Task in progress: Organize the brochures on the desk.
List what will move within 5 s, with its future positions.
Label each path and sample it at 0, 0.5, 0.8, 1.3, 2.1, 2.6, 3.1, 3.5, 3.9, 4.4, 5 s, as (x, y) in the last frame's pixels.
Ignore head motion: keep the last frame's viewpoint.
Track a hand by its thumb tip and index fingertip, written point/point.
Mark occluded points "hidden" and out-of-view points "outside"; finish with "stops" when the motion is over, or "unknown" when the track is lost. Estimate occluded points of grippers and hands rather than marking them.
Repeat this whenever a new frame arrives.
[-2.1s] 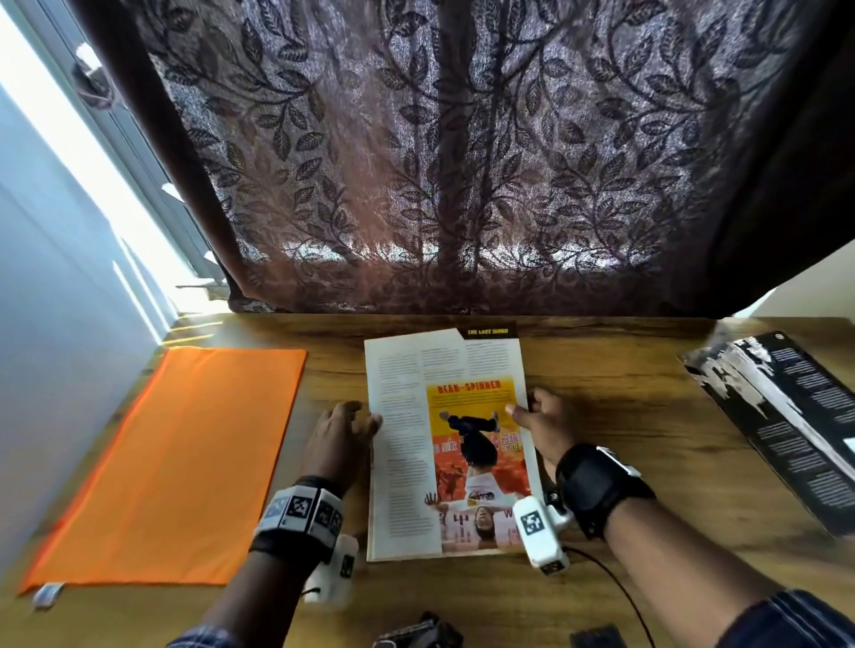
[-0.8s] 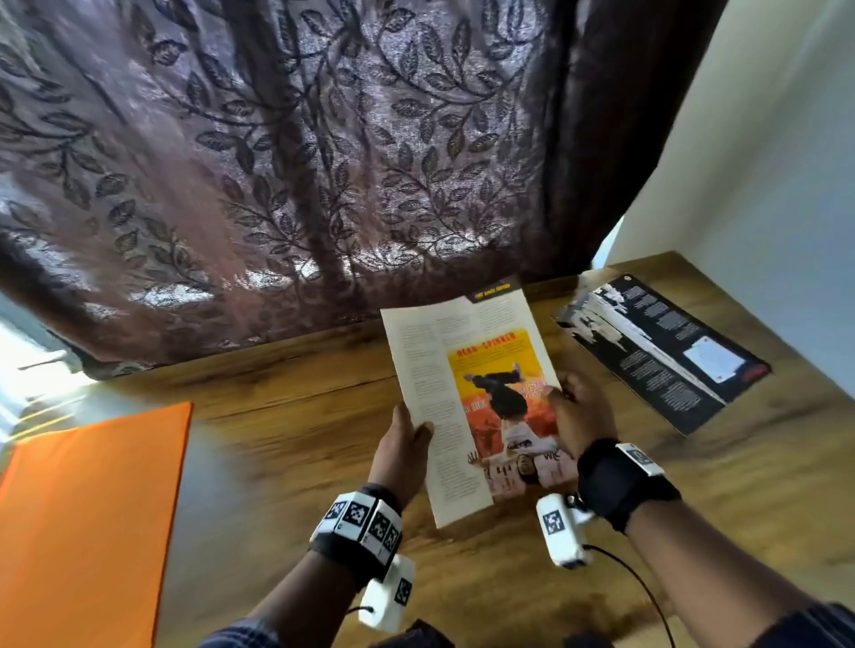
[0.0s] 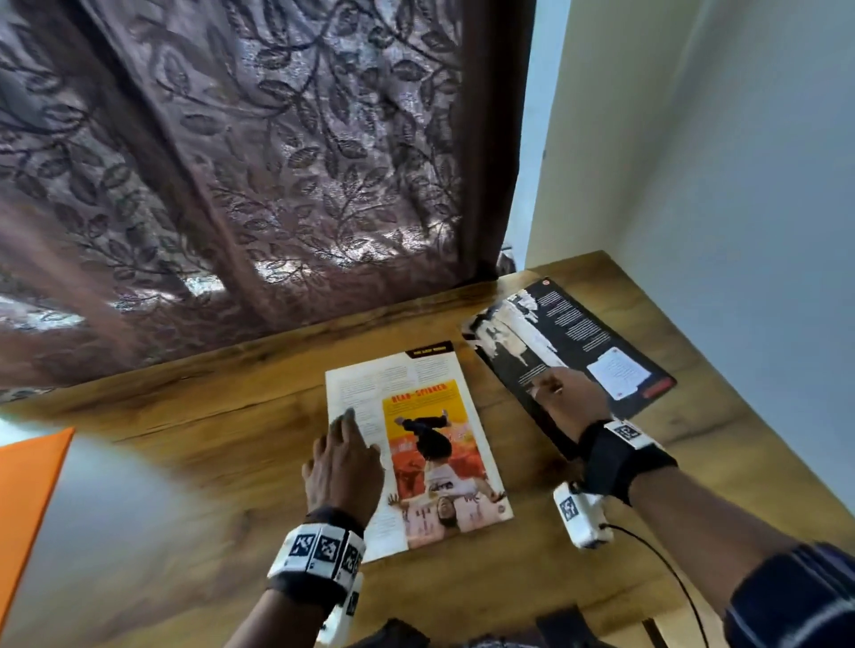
black brochure with tower picture: (564, 358) (556, 388) (558, 394) (566, 384) (566, 402) (535, 378) (460, 431) (410, 445) (409, 457) (412, 440) (445, 347)
left hand: (374, 442)/(346, 403) (570, 442)/(519, 386) (565, 458)/(517, 388) (563, 444)/(516, 372) (584, 314)/(579, 315) (480, 335)/(479, 342) (389, 423)/(385, 407) (332, 447)/(325, 407) (353, 463)/(334, 426) (329, 413)/(323, 410) (372, 376)/(366, 345)
right hand: (537, 393)/(533, 390) (601, 386)/(612, 376) (612, 384)/(632, 365) (645, 366)/(638, 365) (607, 319)/(602, 314) (637, 331)/(652, 315) (512, 392)/(516, 392) (450, 399)/(456, 399) (441, 402)/(455, 394) (451, 396)/(449, 387) (505, 339)/(500, 329)

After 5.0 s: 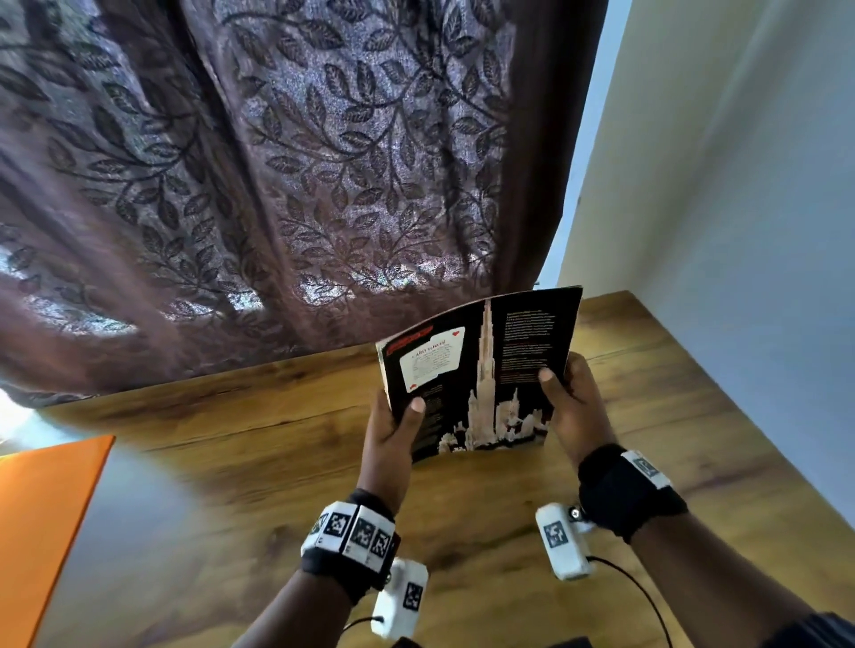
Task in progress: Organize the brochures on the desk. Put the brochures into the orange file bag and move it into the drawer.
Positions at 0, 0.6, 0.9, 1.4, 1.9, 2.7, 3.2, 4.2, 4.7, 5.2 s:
black brochure with tower picture: (481, 377) (487, 376) (486, 370) (612, 426) (653, 438) (664, 426) stops
orange mesh file bag: (40, 528) (40, 528) (40, 528) (40, 528) (40, 528) (40, 528) (40, 528) (40, 528) (164, 559) (179, 559)
left hand: (417, 401)/(412, 371) (419, 403)/(421, 376) (429, 416)/(439, 398) (581, 438)/(582, 443) (632, 442)/(618, 458) (446, 496)/(442, 495) (225, 593)/(224, 575) outside/(119, 629) outside outside
right hand: (544, 373)/(539, 362) (554, 385)/(540, 370) (563, 402)/(552, 406) (713, 435)/(705, 437) (764, 444)/(759, 435) (491, 480)/(505, 454) (254, 557)/(271, 517) (128, 603)/(138, 575) (141, 617)/(155, 585) (161, 594)/(168, 577)

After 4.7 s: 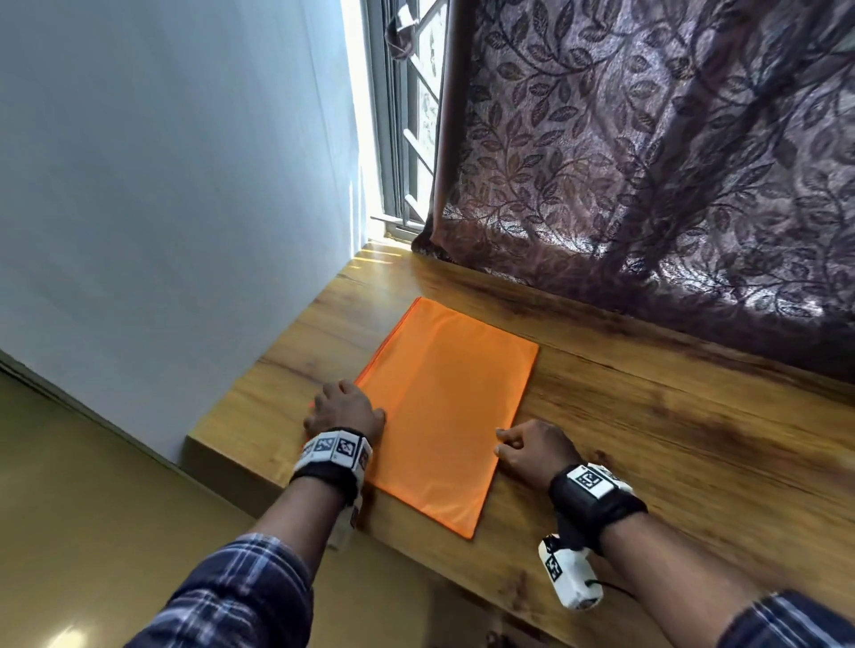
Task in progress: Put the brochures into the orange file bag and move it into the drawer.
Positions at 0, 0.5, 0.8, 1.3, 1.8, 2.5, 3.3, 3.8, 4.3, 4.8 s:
orange mesh file bag: (441, 408) (448, 414) (452, 410) (463, 416) (508, 427) (707, 467) (840, 564) (851, 562) (849, 562) outside
left hand: (383, 408)/(345, 387) (384, 397)/(361, 391) (385, 387)/(378, 375) (392, 386)/(395, 366) (488, 371)/(501, 358) (692, 353)/(704, 277) (800, 560)/(774, 481) (809, 563)/(783, 479) stops
right hand: (495, 446)/(497, 429) (504, 439)/(506, 429) (523, 426)/(532, 415) (517, 424)/(521, 435) (574, 404)/(579, 404) (779, 398)/(788, 399) outside outside outside outside

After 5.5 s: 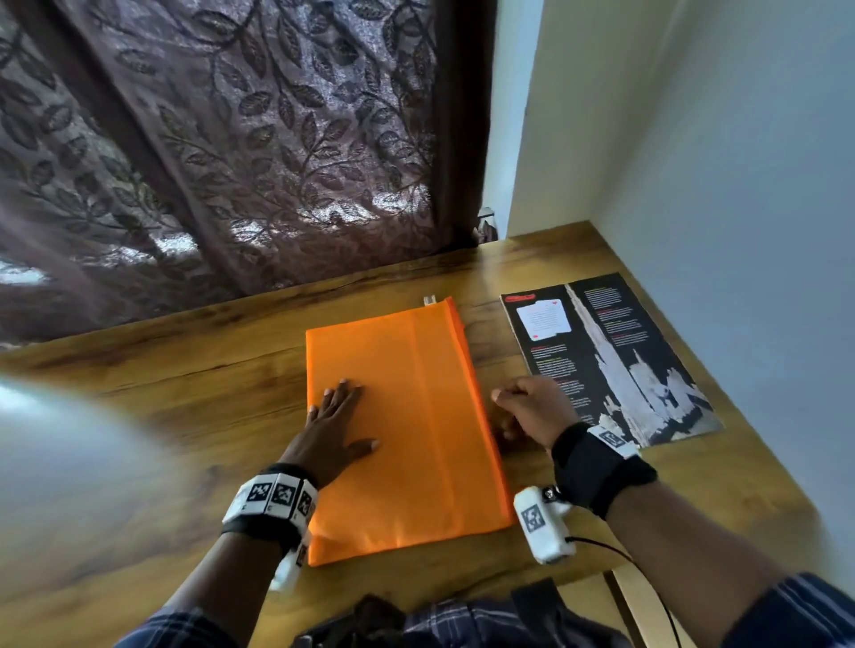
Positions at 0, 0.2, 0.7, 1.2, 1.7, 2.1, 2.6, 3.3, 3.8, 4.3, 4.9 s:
black brochure with tower picture: (605, 361) (605, 361) (605, 361) (603, 363) (600, 365) (585, 349) (585, 284) (606, 337) (601, 337) (549, 333) (484, 399)
orange mesh file bag: (403, 428) (391, 369) (391, 369) (391, 369) (391, 369) (391, 369) (391, 369) (391, 369) (390, 422) (383, 418) (363, 417)
left hand: (375, 442)/(353, 383) (372, 426)/(357, 382) (483, 352)/(469, 336) (536, 314)/(514, 307) (539, 306)/(520, 310) (538, 317)/(542, 303) (527, 271)/(534, 245) (481, 390)/(435, 377) (452, 388)/(437, 401) (440, 372)/(429, 387) (416, 368)/(410, 372)
right hand: (494, 395)/(498, 407) (549, 387)/(548, 392) (573, 387)/(582, 352) (569, 399)/(582, 351) (568, 399)/(582, 351) (609, 346)/(640, 304) (633, 302)/(630, 282) (652, 345)/(644, 339) (651, 350)/(642, 348) (599, 337)/(593, 338) (529, 385)/(524, 393)

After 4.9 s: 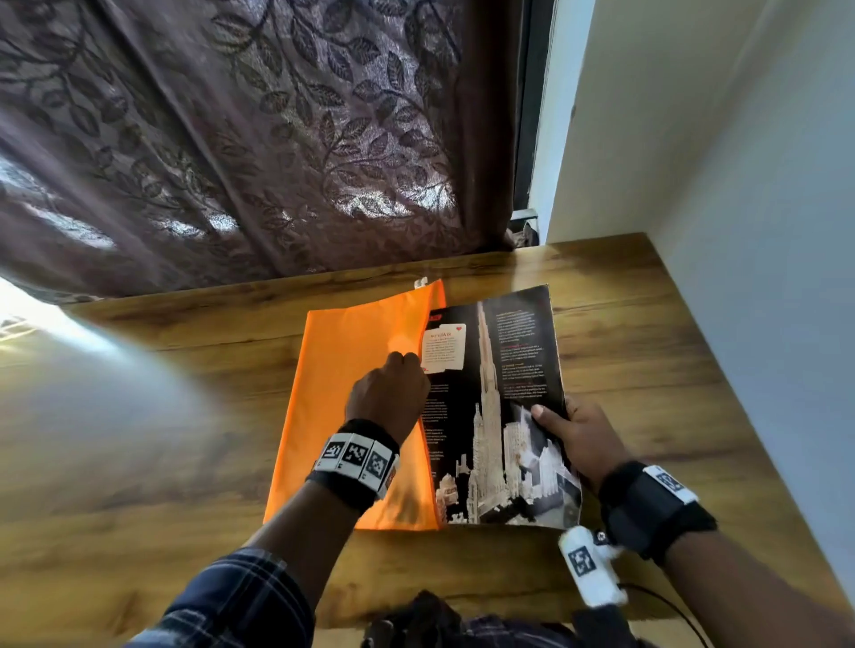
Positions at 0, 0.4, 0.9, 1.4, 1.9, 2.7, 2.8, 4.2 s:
black brochure with tower picture: (486, 414) (483, 402) (449, 415) hidden hidden hidden hidden hidden
orange mesh file bag: (355, 414) (378, 419) (347, 443) (363, 441) (368, 448) (436, 408) (453, 416) (498, 455)
left hand: (415, 374)/(410, 376) (437, 393)/(431, 398) (424, 432)/(417, 424) (428, 413)/(424, 413) (425, 435)/(421, 436) (410, 475)/(393, 404) (417, 470)/(402, 407) (400, 638)/(438, 634)
right hand: (532, 409)/(525, 416) (501, 399)/(493, 407) (462, 424)/(462, 430) (446, 438)/(430, 438) (455, 412)/(443, 406) (482, 474)/(478, 430) (494, 493)/(492, 450) (577, 641)/(560, 642)

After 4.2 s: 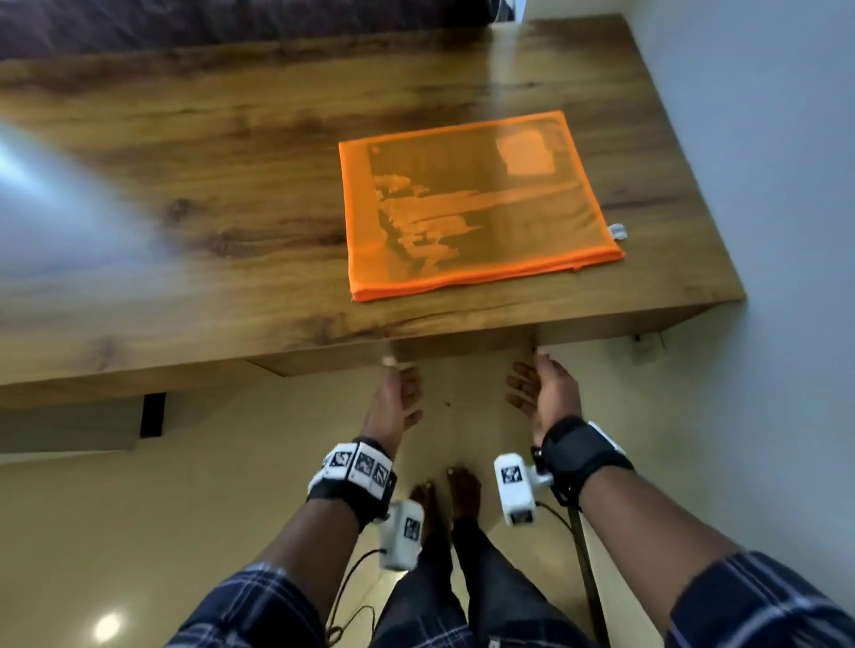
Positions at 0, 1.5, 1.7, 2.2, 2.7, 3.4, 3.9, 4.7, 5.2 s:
orange mesh file bag: (473, 203) (473, 203) (473, 203) (473, 203) (473, 203) (476, 203) (469, 213) (476, 334) (498, 467)
wooden desk drawer: (488, 342) (491, 386) (501, 404) (501, 419) (507, 456) stops
left hand: (386, 358)/(416, 371) (321, 461)/(381, 449) (325, 503)/(389, 477) (350, 545)/(400, 533) (486, 568)/(496, 570) (398, 278)/(364, 282) (379, 270)/(347, 273) (342, 411)/(358, 410) (354, 574)/(370, 555)
right hand: (536, 349)/(521, 357) (589, 426)/(532, 418) (604, 469)/(546, 456) (622, 522)/(552, 503) (646, 531)/(620, 547) (619, 248)/(626, 252) (594, 222)/(602, 230) (623, 373)/(622, 375) (660, 517)/(659, 508)

